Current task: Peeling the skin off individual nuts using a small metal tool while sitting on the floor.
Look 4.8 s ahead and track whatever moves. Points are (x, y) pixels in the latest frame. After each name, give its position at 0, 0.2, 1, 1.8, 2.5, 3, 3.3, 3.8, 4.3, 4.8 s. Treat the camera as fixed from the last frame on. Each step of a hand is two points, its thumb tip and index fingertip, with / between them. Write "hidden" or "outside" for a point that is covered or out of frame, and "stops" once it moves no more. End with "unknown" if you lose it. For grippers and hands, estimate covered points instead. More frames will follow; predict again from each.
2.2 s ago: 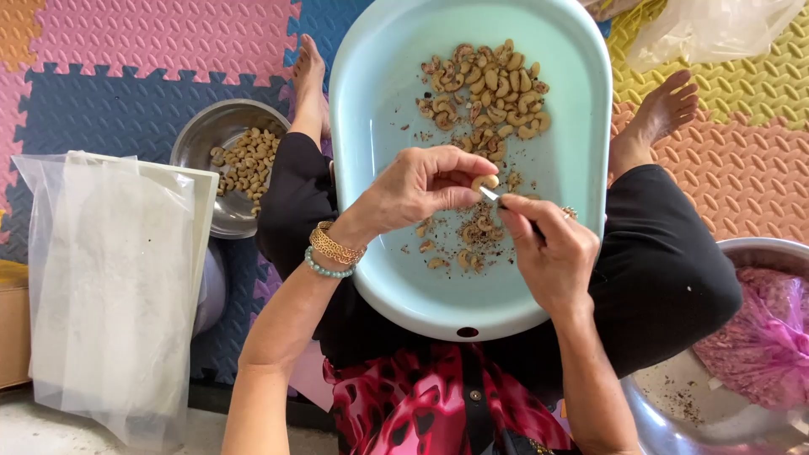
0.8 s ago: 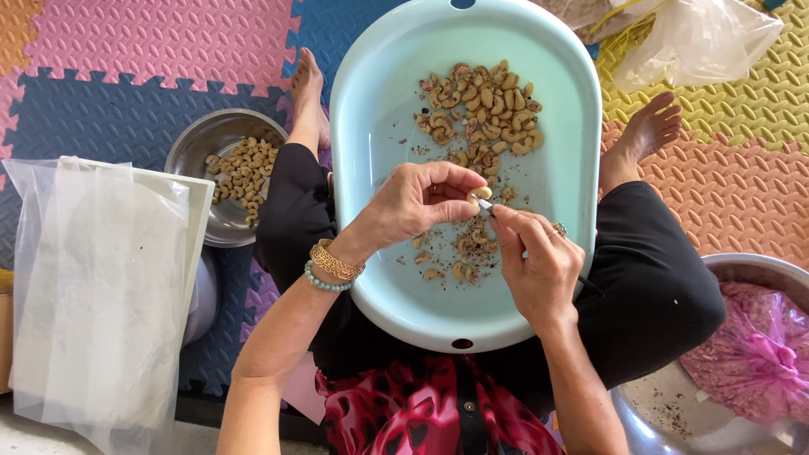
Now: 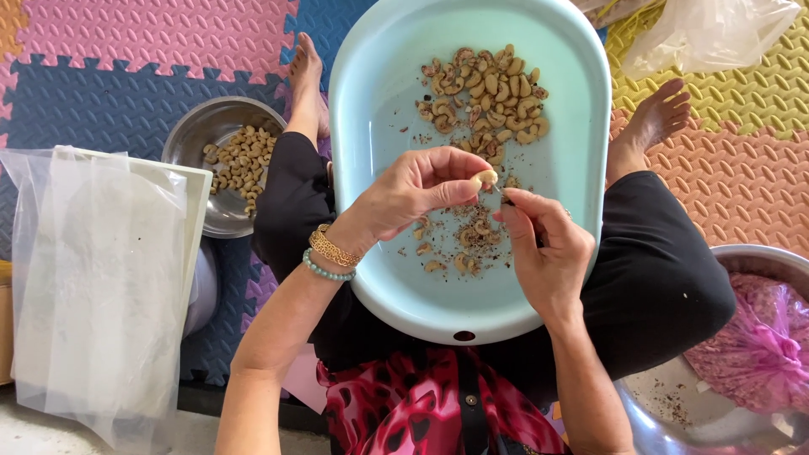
left hand: (475, 187)/(486, 170) (479, 193)/(495, 172) (476, 195)/(489, 166) (477, 195)/(487, 166) (475, 198)/(486, 170) (470, 192)/(487, 168) (468, 193)/(486, 169) (469, 194)/(486, 170) (469, 193)/(487, 166) (467, 185)/(481, 153)

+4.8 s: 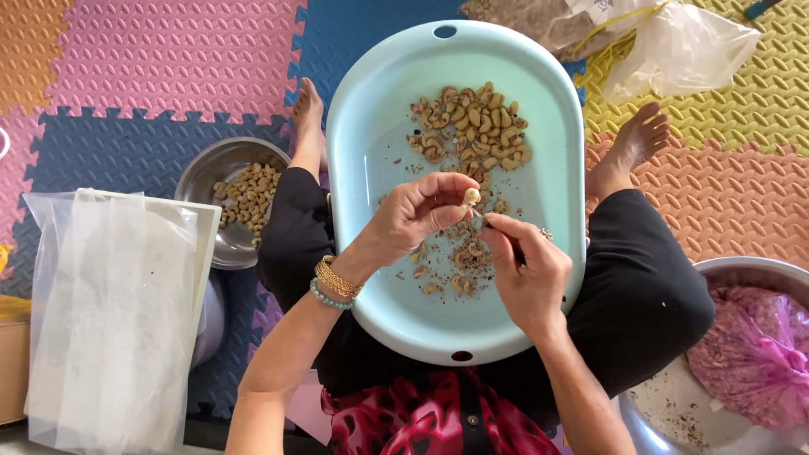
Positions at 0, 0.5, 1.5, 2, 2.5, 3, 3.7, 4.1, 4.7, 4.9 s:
small metal peeling knife with black handle: (485, 222) (491, 213) (488, 217) (492, 221) (491, 209) (484, 215) (494, 206) (502, 206) (516, 202) (504, 206)
cashew nut: (471, 197) (467, 194) (465, 198) (469, 204) (471, 196) (468, 195) (238, 177) hidden hidden hidden
cashew nut: hidden hidden hidden hidden hidden hidden hidden hidden (483, 138) (475, 181)
left hand: (460, 214)/(471, 185) (453, 204)/(466, 182) (448, 193)/(467, 182) (451, 188)/(464, 194) (459, 194)/(474, 189) (455, 191)/(471, 182) (238, 182)/(234, 178) (407, 95)/(425, 86) (475, 136)/(485, 129) (463, 176)/(476, 164)
right hand: (494, 227)/(493, 217) (497, 222)/(495, 210) (491, 221)/(487, 208) (483, 220)/(487, 202) (502, 217)/(490, 200) (490, 219)/(485, 199) (496, 213)/(489, 196) (500, 219)/(500, 195) (519, 210)/(512, 192) (507, 213)/(500, 194)

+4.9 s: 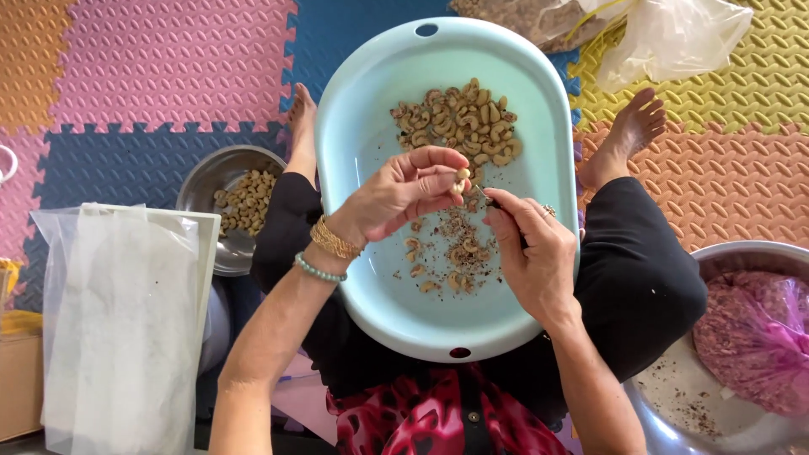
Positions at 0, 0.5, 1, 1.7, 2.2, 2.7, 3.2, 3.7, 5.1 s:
small metal peeling knife with black handle: (490, 202) (480, 218) (478, 220) (489, 211) (486, 213) (482, 214) (484, 215) (476, 218) (473, 213)
cashew nut: (461, 178) (464, 200) stops
left hand: (449, 174)/(461, 161) (457, 222)/(466, 188) stops
right hand: (494, 209)/(486, 191) (491, 226)/(478, 209) (487, 225)/(477, 209) (496, 218)/(492, 205) (494, 218)/(490, 209) (490, 219)/(481, 212) (492, 218)/(481, 209) (487, 220)/(483, 215) (481, 214)/(477, 208)

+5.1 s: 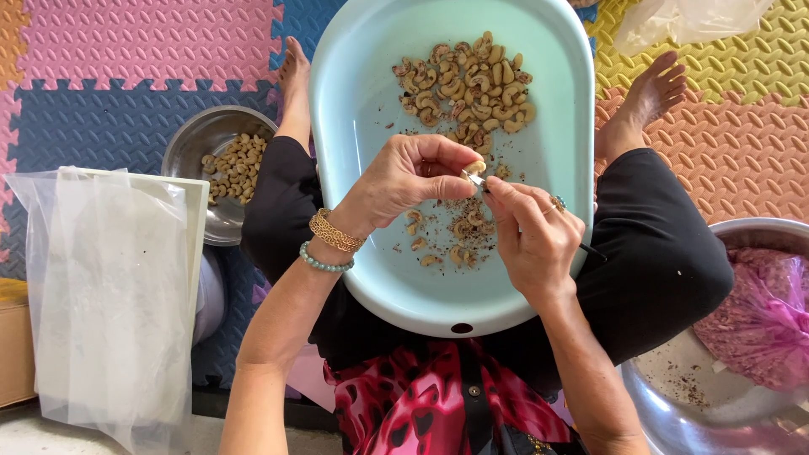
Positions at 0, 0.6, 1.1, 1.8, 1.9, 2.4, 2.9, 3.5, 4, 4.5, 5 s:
small metal peeling knife with black handle: (484, 186) (486, 190) (490, 191) (492, 188) (491, 186) (490, 192) (512, 185) (532, 177) (543, 176) (542, 174) (519, 183)
cashew nut: (474, 168) (472, 169) (473, 170) (475, 171) (475, 171) (474, 173) (453, 157) (244, 176) hidden hidden hidden
left hand: (471, 192)/(474, 159) (471, 191)/(474, 158) (473, 192)/(479, 158) (474, 193)/(479, 161) (474, 193)/(479, 161) (472, 191)/(481, 161) (447, 161)/(463, 146) (235, 169)/(203, 154) (463, 84)/(474, 75) (466, 76)/(462, 91) (490, 177)/(508, 145)
right hand: (492, 187)/(489, 180) (497, 193)/(487, 183) (500, 195)/(489, 184) (503, 189)/(489, 180) (505, 187)/(491, 179) (504, 191)/(488, 186) (522, 187)/(510, 175) (541, 187)/(537, 173) (552, 185)/(547, 172) (550, 184)/(546, 171) (529, 186)/(521, 175)

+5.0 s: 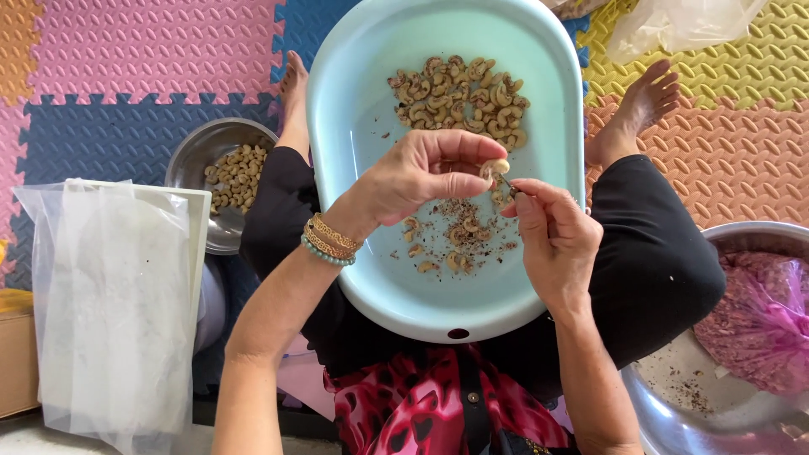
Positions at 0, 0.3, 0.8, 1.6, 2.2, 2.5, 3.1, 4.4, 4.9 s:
small metal peeling knife with black handle: (513, 191) (512, 194) (511, 201) (530, 191) (507, 191) (504, 193) (504, 192) (503, 189) (504, 196)
left hand: (483, 186)/(501, 154) (481, 196)/(497, 159) (481, 198)/(493, 158) (492, 182)/(497, 157) (489, 188)/(484, 165) (485, 190)/(479, 169) stops
right hand: (523, 194)/(515, 183) (518, 198)/(512, 186) (520, 200)/(511, 190) (509, 196)/(513, 186) (511, 198)/(508, 177) (507, 200)/(502, 180) (509, 198)/(506, 179) (508, 196)/(507, 176) (508, 203)/(505, 183)

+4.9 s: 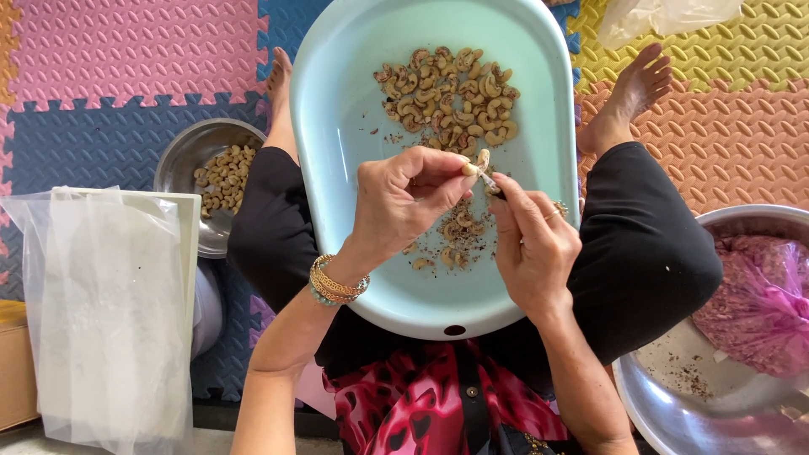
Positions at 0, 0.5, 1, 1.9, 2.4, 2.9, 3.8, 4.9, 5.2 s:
cashew nut: (479, 163) (479, 179) (477, 173) (482, 177) (483, 168) (483, 169) (484, 168) (478, 168) (474, 168)

